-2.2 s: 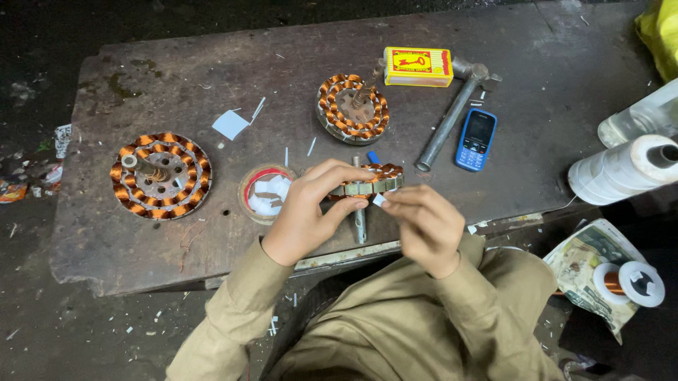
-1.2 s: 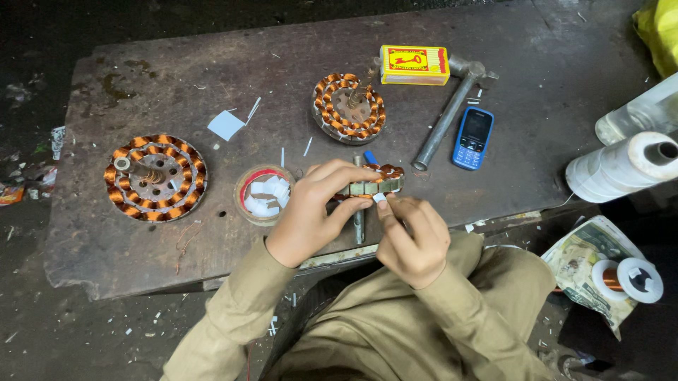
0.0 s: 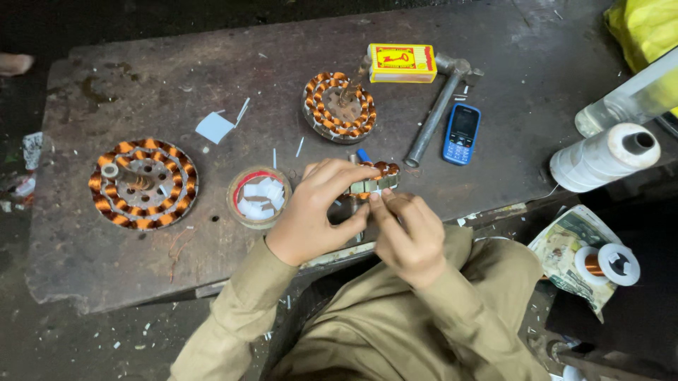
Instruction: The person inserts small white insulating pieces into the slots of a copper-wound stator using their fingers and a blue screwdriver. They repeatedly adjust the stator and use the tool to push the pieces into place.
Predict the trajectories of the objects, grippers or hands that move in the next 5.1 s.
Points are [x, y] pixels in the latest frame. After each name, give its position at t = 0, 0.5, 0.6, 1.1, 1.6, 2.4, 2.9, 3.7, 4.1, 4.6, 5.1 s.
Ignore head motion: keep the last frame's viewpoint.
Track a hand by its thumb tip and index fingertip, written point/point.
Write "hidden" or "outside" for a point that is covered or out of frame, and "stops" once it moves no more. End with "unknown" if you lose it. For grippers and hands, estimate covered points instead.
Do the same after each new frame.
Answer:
blue screwdriver: [363, 157] [363, 157] [363, 157] [363, 157] [363, 157] [392, 190] [455, 200] [466, 212] [459, 207] [438, 223] [424, 257]
left hand: [366, 209]/[373, 173] [374, 201]/[370, 168] [376, 199]/[370, 169] [374, 200]/[365, 169] [374, 192]/[360, 167] [350, 204]/[347, 165] [371, 198]/[372, 165] [378, 201]/[376, 173] stops
right hand: [382, 217]/[374, 194] [372, 203]/[384, 166] [373, 200]/[385, 167] [370, 210]/[384, 164] [371, 198]/[381, 165] [403, 202]/[410, 199] [437, 224]/[463, 171] [444, 193]/[473, 201] [439, 193]/[461, 195] [415, 201]/[435, 207] [417, 223]/[417, 223]

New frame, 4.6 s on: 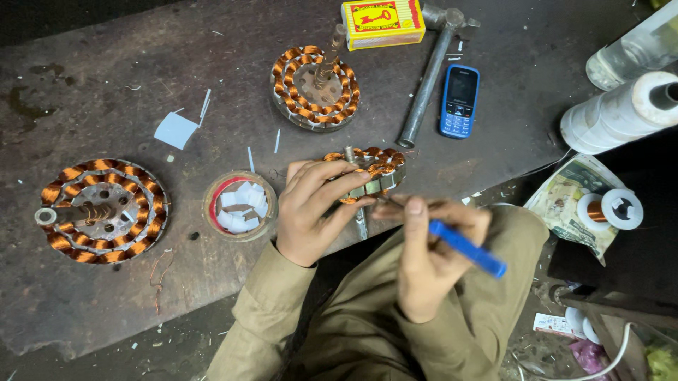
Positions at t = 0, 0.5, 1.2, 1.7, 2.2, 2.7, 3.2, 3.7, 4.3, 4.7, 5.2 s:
copper-wound stator with shaft: [364, 182] [363, 182] [356, 182] [353, 184] [353, 186] [348, 190] stops
blue screwdriver: [443, 232] [430, 272] [451, 267] [422, 251] [484, 251] [413, 169] [382, 149] stops
small white insulating piece: hidden hidden hidden hidden hidden hidden hidden [287, 199] [370, 260] [374, 267] [369, 271]
left hand: [366, 202]/[361, 175] [365, 203]/[363, 173] [367, 204]/[344, 164] [360, 204]/[351, 171] [368, 208]/[351, 170] [243, 195]/[241, 179] [261, 190]/[257, 186] [285, 195]/[281, 191] [362, 262]/[374, 244] [367, 267]/[380, 250] [362, 269]/[374, 252]
right hand: [414, 205]/[438, 210] [418, 228]/[418, 226] [403, 225]/[425, 211] [387, 207]/[406, 201] [437, 201]/[451, 188] [406, 178]/[410, 158] [406, 187]/[419, 165] [373, 231]/[377, 212] [400, 321]/[409, 316] [497, 300]/[501, 289] [498, 284]/[503, 272]

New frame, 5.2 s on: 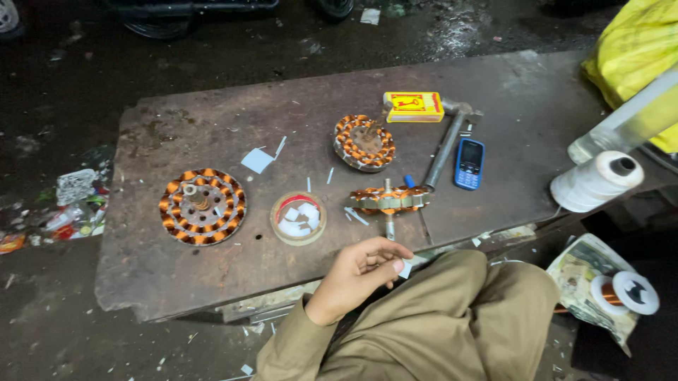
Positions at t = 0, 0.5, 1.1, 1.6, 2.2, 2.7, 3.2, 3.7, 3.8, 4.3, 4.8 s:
small white insulating piece: [405, 269] [400, 267] [433, 268] hidden hidden [413, 222] [411, 218] [410, 222] [409, 220] [409, 214] [411, 213]
left hand: [400, 266]/[408, 256] [397, 265]/[403, 255] [424, 269]/[432, 256] [414, 274]/[423, 270] [406, 256]/[411, 251] [393, 222]/[388, 190] [395, 219]/[397, 191] [395, 221]/[399, 194] [394, 220]/[400, 195] [399, 219]/[405, 193] [401, 218]/[407, 194]
right hand: [513, 312]/[516, 299] [519, 316]/[521, 301] [455, 289]/[454, 275] [441, 307]/[428, 281] [429, 268]/[427, 257] [429, 234]/[424, 224] [426, 236]/[419, 218] [424, 244]/[419, 225] [423, 244]/[417, 224] [413, 230]/[407, 219] [412, 235]/[408, 215]

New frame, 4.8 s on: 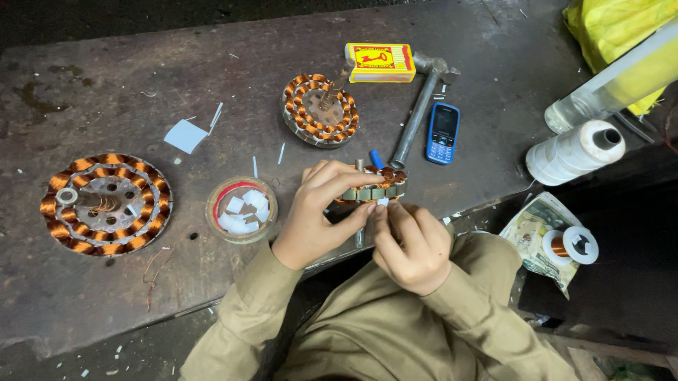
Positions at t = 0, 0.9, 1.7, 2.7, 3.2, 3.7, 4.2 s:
left hand: [370, 209]/[377, 181] [366, 213]/[382, 183] [383, 213]/[372, 179] [388, 209]/[377, 180] [376, 211]/[357, 169] [350, 197]/[350, 177] [365, 197]/[367, 171]
right hand: [383, 227]/[379, 206] [383, 209]/[383, 214] [377, 218]/[389, 176] [379, 212]/[394, 177] [418, 199]/[418, 166] [402, 207]/[411, 181] [395, 196]/[410, 180]

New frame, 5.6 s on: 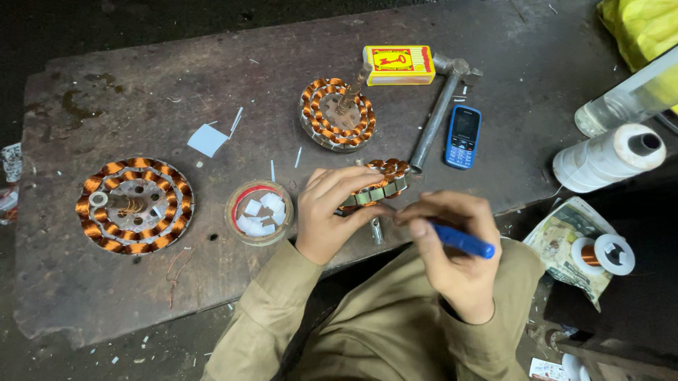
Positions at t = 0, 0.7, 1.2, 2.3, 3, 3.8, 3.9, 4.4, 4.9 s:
copper-wound stator with shaft: [368, 190] [370, 197] [373, 197] [381, 193] [376, 201] stops
blue screwdriver: [439, 232] [454, 234] [497, 239] [474, 243] [409, 232] stops
small white insulating piece: hidden hidden hidden hidden hidden hidden [308, 218] [380, 251] [400, 207]
left hand: [384, 211]/[377, 175] [392, 214]/[377, 185] [394, 213]/[374, 188] [400, 212]/[384, 182] [265, 205]/[266, 196] [281, 208]/[284, 194] [303, 222]/[306, 204] [370, 253]/[375, 223] [381, 220]/[375, 186]
right hand: [418, 222]/[434, 200] [443, 207]/[444, 198] [505, 206]/[493, 193] [488, 219]/[465, 207] [410, 197]/[425, 175] [372, 257]/[372, 242] [365, 258]/[366, 239] [389, 260]/[387, 245] [417, 218]/[414, 210]

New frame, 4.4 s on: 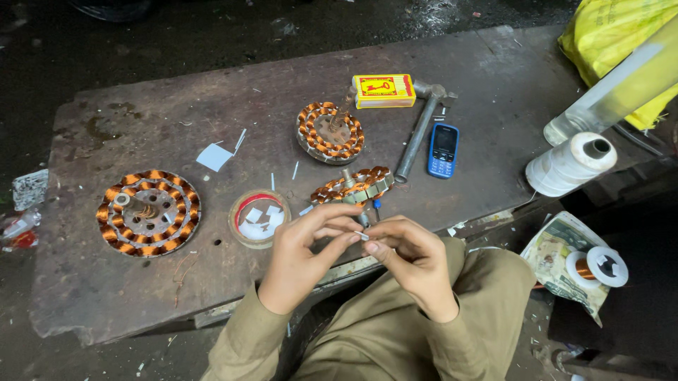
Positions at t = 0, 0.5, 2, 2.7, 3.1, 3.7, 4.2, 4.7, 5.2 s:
copper-wound stator with shaft: [353, 189] [358, 191] [360, 187] [370, 186] [368, 187] [365, 188] [362, 189] [361, 188] [355, 189]
small white insulating piece: [362, 236] [379, 198] [378, 195] [383, 194] [380, 194] hidden hidden hidden hidden
left hand: [353, 236]/[356, 209] [362, 208]/[356, 179] [368, 202]/[366, 175] [377, 200]/[375, 176] [378, 213]/[372, 179] [379, 199]/[366, 174] [379, 199]/[365, 175] [357, 201]/[350, 177] [362, 207]/[354, 179]
right hand: [372, 246]/[369, 233] [395, 209]/[390, 199] [380, 218]/[376, 197] [383, 207]/[380, 194] [392, 213]/[384, 193] [373, 207]/[380, 170] [374, 205]/[379, 174] [378, 203]/[392, 187] [379, 209]/[378, 195]

